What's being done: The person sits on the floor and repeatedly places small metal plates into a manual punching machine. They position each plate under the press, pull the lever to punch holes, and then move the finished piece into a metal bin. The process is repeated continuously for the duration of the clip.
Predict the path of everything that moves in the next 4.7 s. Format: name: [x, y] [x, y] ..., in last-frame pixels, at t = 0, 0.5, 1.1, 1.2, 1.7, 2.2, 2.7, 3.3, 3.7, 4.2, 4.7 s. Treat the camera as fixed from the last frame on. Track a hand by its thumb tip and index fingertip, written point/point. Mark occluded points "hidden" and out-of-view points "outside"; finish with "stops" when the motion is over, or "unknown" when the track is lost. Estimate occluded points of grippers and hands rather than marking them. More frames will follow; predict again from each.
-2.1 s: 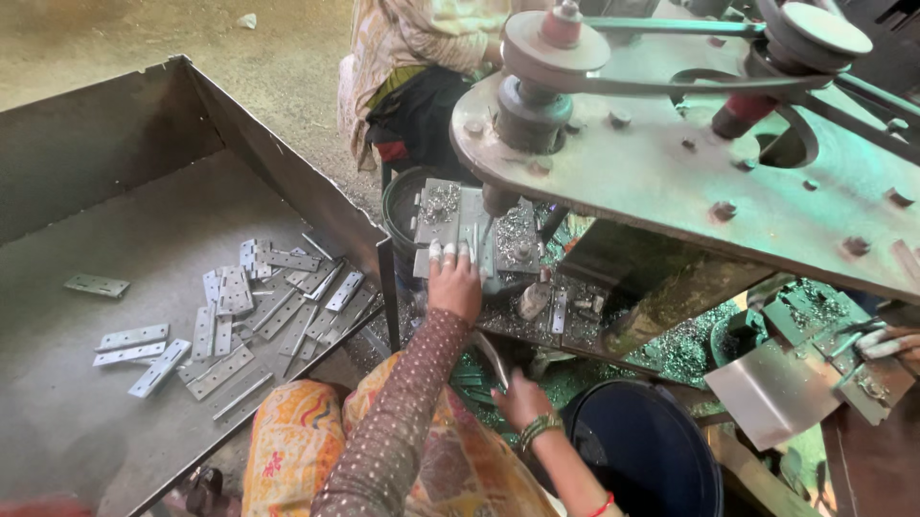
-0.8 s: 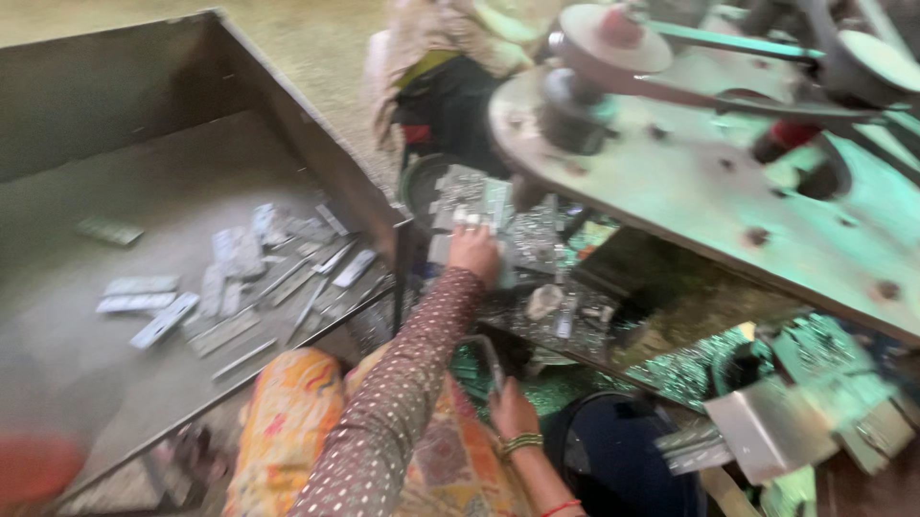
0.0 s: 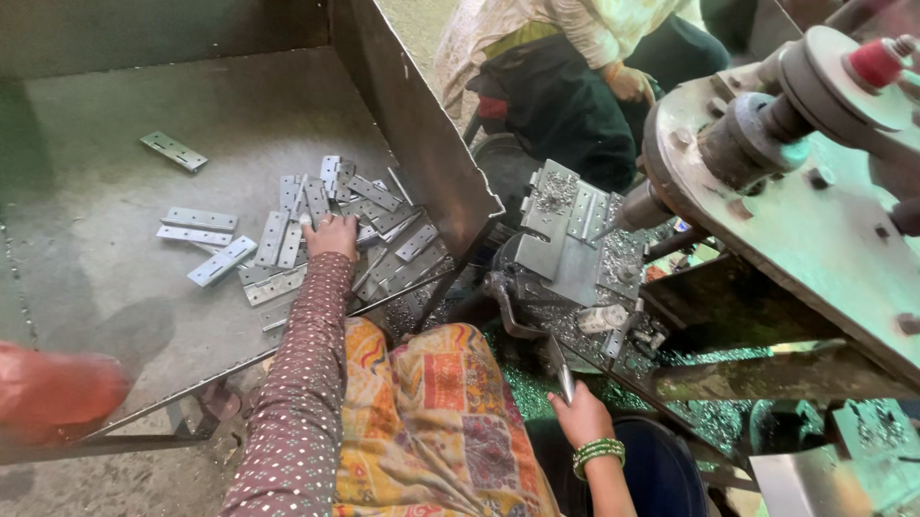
bent steel press lever: [555, 359] [555, 364] [546, 364] [539, 371] [541, 371] [541, 368] [538, 374] [565, 363] [561, 361] [558, 365] [537, 376]
steel hinge plate: [318, 204] [489, 226] [585, 260] [586, 261] [590, 247] [591, 225] [592, 220] [618, 317] [622, 260] [585, 282] [584, 266]
left hand: [351, 250]/[352, 223] [483, 254]/[464, 220] [580, 283]/[564, 266] [577, 280]/[568, 263] [589, 277]/[571, 260] [577, 261]/[570, 250] [581, 256]/[572, 248] [591, 341]/[592, 323] [609, 269]/[605, 264] [570, 308]/[553, 273] [579, 290]/[569, 268]
right hand: [551, 394]/[571, 399] [547, 400]/[568, 405] [542, 398]/[556, 401] [536, 405]/[547, 406] [538, 402]/[552, 403] [539, 402]/[552, 400] [535, 400]/[549, 401] [555, 394]/[575, 397] [557, 394]/[575, 396] [554, 394]/[573, 395] [535, 403]/[547, 402]

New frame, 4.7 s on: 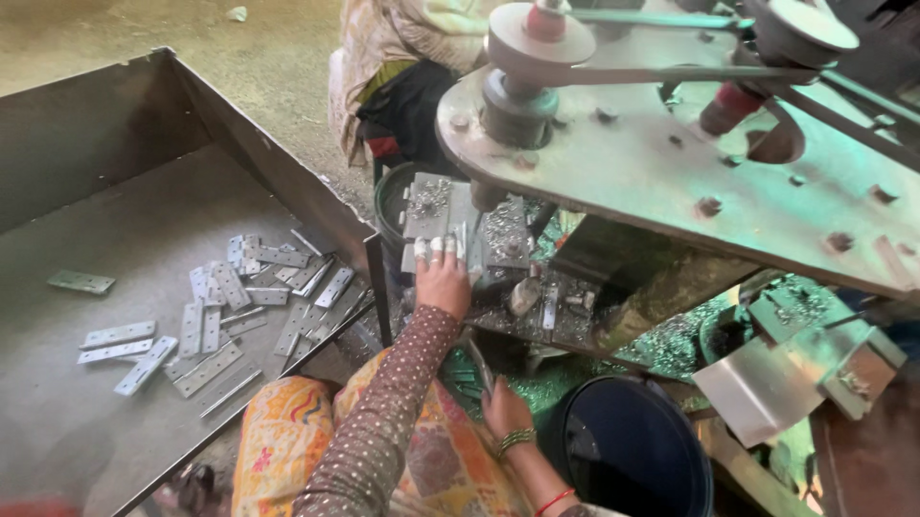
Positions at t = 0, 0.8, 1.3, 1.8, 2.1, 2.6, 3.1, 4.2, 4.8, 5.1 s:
bent steel press lever: [479, 360] [483, 336] [485, 341] [497, 341] [484, 334] [483, 343] [482, 343] [487, 340] [485, 342] [481, 353]
steel hinge plate: [463, 246] [463, 208] [462, 204] [465, 198] [465, 198] [465, 198] [465, 198] [465, 198] [465, 180] hidden
steel hinge plate: [333, 287] [333, 287] [333, 287] [333, 287] [317, 269] [317, 277] [453, 247] [465, 240] [467, 221] [467, 222]
left hand: [469, 268]/[456, 252] [464, 245]/[457, 239] [469, 244]/[462, 236] [398, 254]/[386, 250] [334, 280]/[326, 269] [328, 297]/[314, 289] [427, 262]/[428, 253] [462, 265]/[458, 258] [466, 260]/[463, 250] [464, 254]/[461, 247]
right hand: [483, 386]/[496, 381] [486, 374]/[505, 370] [493, 383]/[511, 382] [494, 370]/[515, 371] [487, 370]/[511, 371] [488, 379]/[508, 378] [486, 378]/[506, 377] [490, 371]/[507, 369] [489, 375]/[505, 375] [485, 382]/[502, 382]

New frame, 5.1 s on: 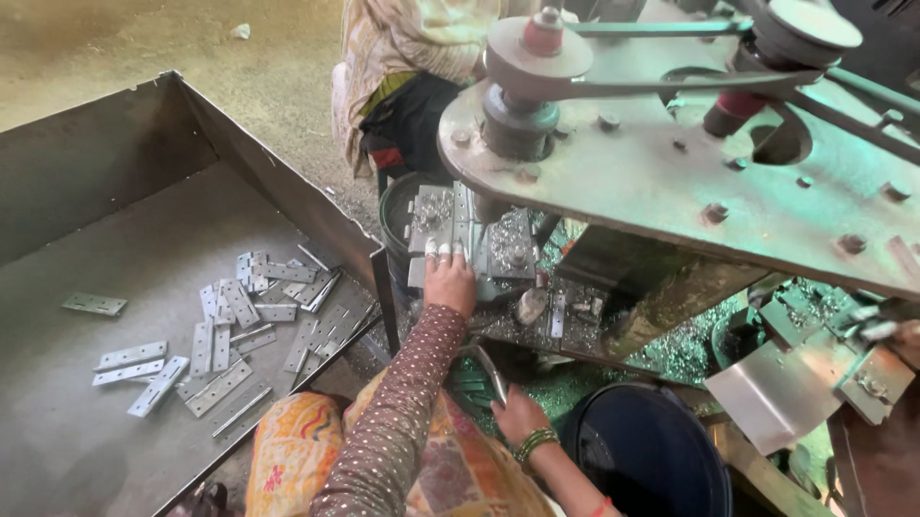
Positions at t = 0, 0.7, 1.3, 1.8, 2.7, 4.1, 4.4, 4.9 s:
bent steel press lever: [487, 368] [491, 364] [496, 362] [497, 358] [492, 374] [505, 376] [514, 354] [505, 358]
steel hinge plate: [469, 237] [468, 218] [488, 293] [480, 262] [470, 256] [479, 221] [474, 215] [474, 215]
steel hinge plate: [201, 349] [201, 349] [201, 349] [201, 349] [201, 349] [201, 349] [201, 349] [227, 332]
left hand: [467, 269]/[464, 262] [476, 265]/[464, 258] [472, 322]/[472, 302] [477, 293]/[478, 272] [469, 282]/[463, 271] [480, 269]/[475, 261] [358, 276]/[351, 273] [233, 344]/[216, 337]
right hand: [492, 397]/[509, 396] [496, 398]/[513, 393] [496, 387]/[518, 385] [499, 391]/[520, 387] [496, 399]/[510, 396] [501, 406]/[519, 404] [511, 388]/[536, 391] [505, 391]/[524, 396]

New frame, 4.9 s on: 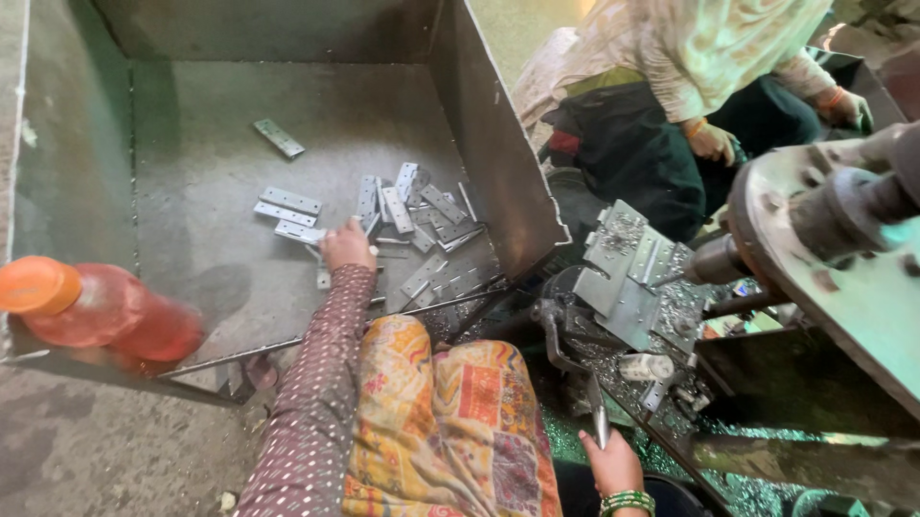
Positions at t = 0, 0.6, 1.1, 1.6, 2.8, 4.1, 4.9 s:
bent steel press lever: [595, 399] [590, 395] [579, 401] [575, 403] [578, 402] [597, 394] [569, 404]
steel hinge plate: [651, 260] [651, 260] [651, 260] [661, 243] hidden hidden hidden
steel hinge plate: [365, 230] [648, 320] [655, 302] [651, 286] [657, 263] [639, 312] [638, 280]
left hand: [360, 242]/[351, 228] [623, 342]/[613, 317] [632, 320]/[619, 307] [632, 317]/[617, 304] [629, 299]/[623, 290] [615, 337]/[617, 320] [619, 309]/[620, 295]
right hand: [581, 430]/[594, 444] [578, 429]/[600, 438] [572, 432]/[582, 439] [570, 430]/[584, 438] [566, 432]/[579, 439] [585, 425]/[604, 434] [563, 435]/[575, 439]

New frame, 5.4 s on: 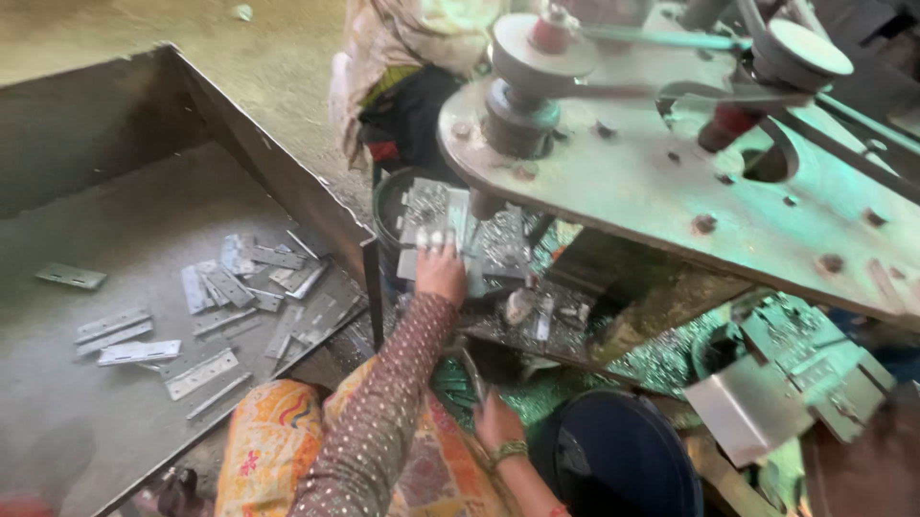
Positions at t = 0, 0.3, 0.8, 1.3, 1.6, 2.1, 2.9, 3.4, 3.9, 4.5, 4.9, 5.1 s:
bent steel press lever: [471, 373] [475, 347] [496, 350] [491, 347] [490, 349] [483, 353] [485, 348] [481, 356] [480, 359] [478, 360] [478, 359] [481, 348]
steel hinge plate: [460, 223] [466, 202] [469, 201] [469, 201] [469, 201] [469, 201] [469, 201] [469, 201] [468, 187] hidden hidden hidden
steel hinge plate: [201, 373] [201, 373] [201, 373] [193, 352] [282, 254] [475, 277] [470, 241] [474, 242] [469, 235] [465, 224] [467, 210] [470, 250]
left hand: [459, 264]/[455, 253] [462, 248]/[458, 235] [370, 254]/[355, 247] [221, 337]/[222, 333] [309, 273]/[307, 258] [467, 305]/[461, 285] [478, 264]/[462, 257] [480, 271]/[461, 260] [466, 268]/[461, 258] [462, 261]/[457, 259] [465, 253]/[458, 248] [465, 293]/[461, 287]
right hand: [473, 398]/[490, 393] [478, 384]/[496, 379] [490, 378]/[512, 376] [488, 380]/[508, 383] [486, 376]/[508, 377] [481, 386]/[503, 380] [483, 380]/[505, 378] [482, 389]/[499, 385] [477, 390]/[493, 387] [484, 395]/[505, 392] [478, 392]/[496, 388] [482, 381]/[504, 377]

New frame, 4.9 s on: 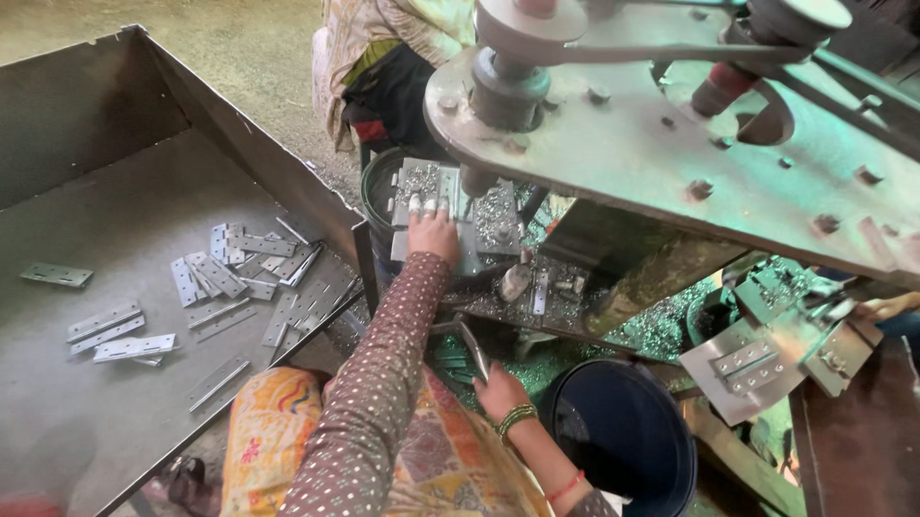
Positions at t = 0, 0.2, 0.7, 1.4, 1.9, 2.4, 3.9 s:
steel hinge plate: [453, 197] [458, 237] [462, 219] [472, 250] [459, 235] [458, 219] [451, 195]
left hand: [453, 240]/[447, 236] [455, 281]/[450, 275] [466, 238]/[454, 233] [461, 281]/[456, 263] [455, 264]/[447, 252] [454, 257]/[447, 247] [445, 244]/[439, 240]
right hand: [473, 379]/[491, 374] [475, 368]/[497, 363] [477, 361]/[500, 358] [479, 368]/[501, 364] [476, 375]/[496, 373] [479, 373]/[499, 370] [485, 371]/[506, 373]

